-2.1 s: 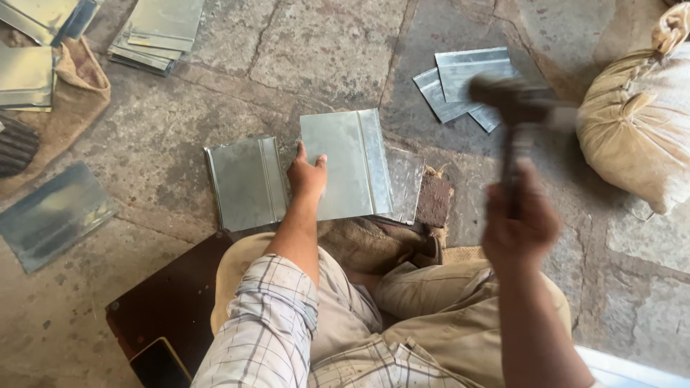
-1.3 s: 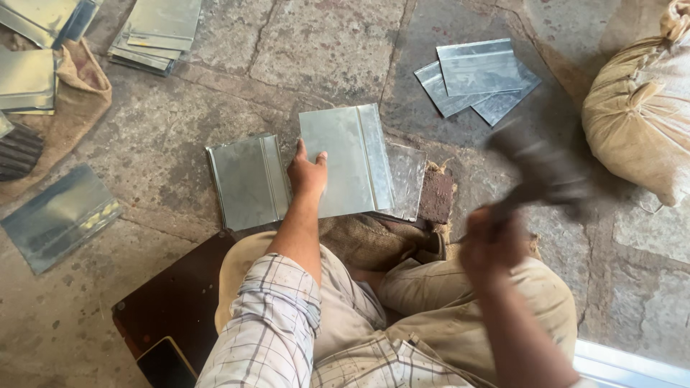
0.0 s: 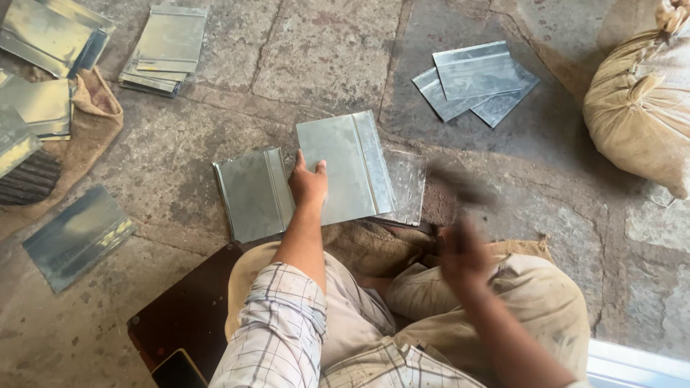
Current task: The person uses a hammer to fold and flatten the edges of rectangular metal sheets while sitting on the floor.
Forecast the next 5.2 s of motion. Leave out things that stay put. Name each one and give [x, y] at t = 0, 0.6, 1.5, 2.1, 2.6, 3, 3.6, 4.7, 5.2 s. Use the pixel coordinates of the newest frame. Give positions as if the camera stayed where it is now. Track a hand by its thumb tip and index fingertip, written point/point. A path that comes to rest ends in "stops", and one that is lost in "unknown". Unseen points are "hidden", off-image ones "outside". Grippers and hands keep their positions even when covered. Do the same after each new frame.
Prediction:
hammer: [460, 210] [440, 216] [439, 222] [454, 235] [454, 232] [647, 201] [479, 157] [494, 200] [681, 195]
rectangular metal sheet: [344, 167] [343, 167] [346, 169] [374, 180] [373, 173] [361, 166] [373, 200] [375, 209] [373, 209]
left hand: [323, 163]/[297, 151] [322, 163]/[297, 151] [317, 158]/[307, 163] [337, 179]/[341, 166] [343, 170]/[328, 179] [343, 161]/[314, 162] [359, 192]/[330, 167] [358, 193]/[339, 166] [357, 192]/[338, 165]
right hand: [447, 224]/[453, 207] [434, 231]/[442, 215] [438, 243]/[437, 243] [447, 233]/[441, 239] [447, 229]/[443, 231] [602, 215]/[603, 205] [477, 192]/[479, 194] [468, 209]/[471, 200] [641, 199]/[632, 183]

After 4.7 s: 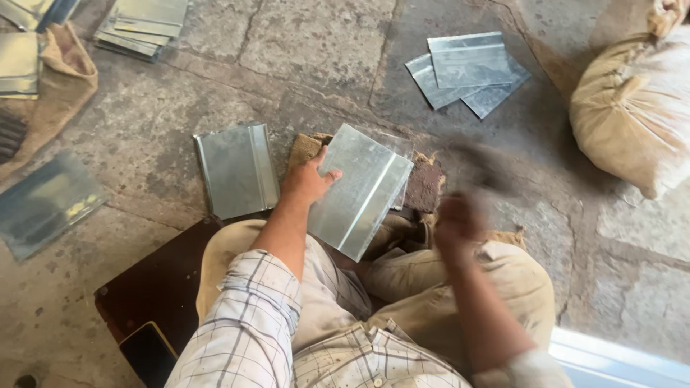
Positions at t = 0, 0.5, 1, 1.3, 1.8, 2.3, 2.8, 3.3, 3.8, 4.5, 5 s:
hammer: [474, 189] [653, 190] [604, 95] [476, 187] [683, 171] [534, 71] [441, 145] [457, 142] [467, 173] [609, 215] [568, 81]
rectangular metal sheet: [358, 192] [355, 192] [353, 193] [355, 192] [356, 192] [355, 195] [356, 196] [355, 192] [358, 187] [340, 149] [339, 150]
left hand: [341, 175]/[324, 146] [340, 174]/[323, 145] [339, 175]/[322, 145] [339, 175]/[322, 145] [340, 176]/[324, 146] [339, 176]/[323, 145] [341, 176]/[324, 146] [340, 171]/[323, 142] [340, 169]/[322, 142] [316, 141]/[304, 147] [313, 141]/[296, 147]
right hand: [448, 197]/[452, 188] [614, 193]/[607, 176] [562, 147]/[573, 131] [457, 195]/[459, 180] [607, 179]/[622, 152] [511, 134]/[509, 133] [438, 175]/[446, 164] [460, 165]/[465, 161] [454, 188]/[451, 183] [586, 233]/[595, 231] [538, 172]/[525, 169]

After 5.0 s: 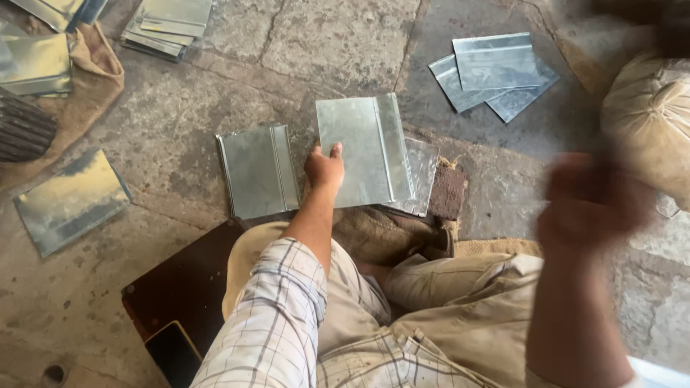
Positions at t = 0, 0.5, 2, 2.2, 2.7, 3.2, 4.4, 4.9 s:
hammer: [625, 86] [460, 170] [549, 139] [592, 241] [450, 212] [613, 191] [564, 127] [439, 177]
rectangular metal sheet: [364, 151] [361, 151] [360, 149] [361, 148] [361, 148] [369, 156] [376, 162] [379, 164]
left hand: [338, 142]/[321, 147] [337, 143]/[322, 148] [335, 142]/[325, 149] [335, 143]/[322, 147] [335, 143]/[322, 147] [351, 149]/[321, 143] [358, 152]/[331, 137] [359, 153]/[334, 137]
right hand: [586, 181]/[571, 177] [461, 202]/[467, 210] [519, 200]/[538, 192] [495, 232]/[506, 213] [441, 239]/[449, 223] [524, 216]/[523, 213] [565, 192]/[550, 193] [445, 211]/[449, 205]

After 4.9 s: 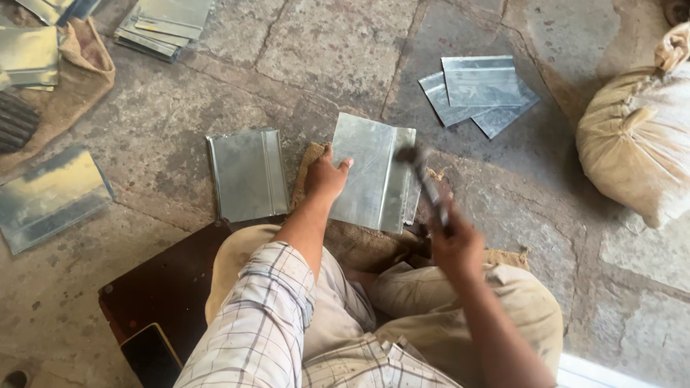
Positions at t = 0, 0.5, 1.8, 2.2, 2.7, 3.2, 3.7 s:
hammer: [428, 188] [438, 206] [450, 188] [580, 101] [446, 143] [418, 179] [426, 171]
left hand: [351, 161]/[326, 144] [351, 161]/[326, 144] [354, 163]/[333, 145] [353, 165]/[333, 146] [351, 167]/[329, 148] [349, 168]/[328, 148] [347, 170]/[331, 162]
right hand: [433, 221]/[437, 215] [432, 224]/[436, 204] [452, 208]/[450, 204] [525, 160]/[535, 155] [452, 182]/[461, 169] [430, 195]/[434, 186] [428, 200]/[433, 189]

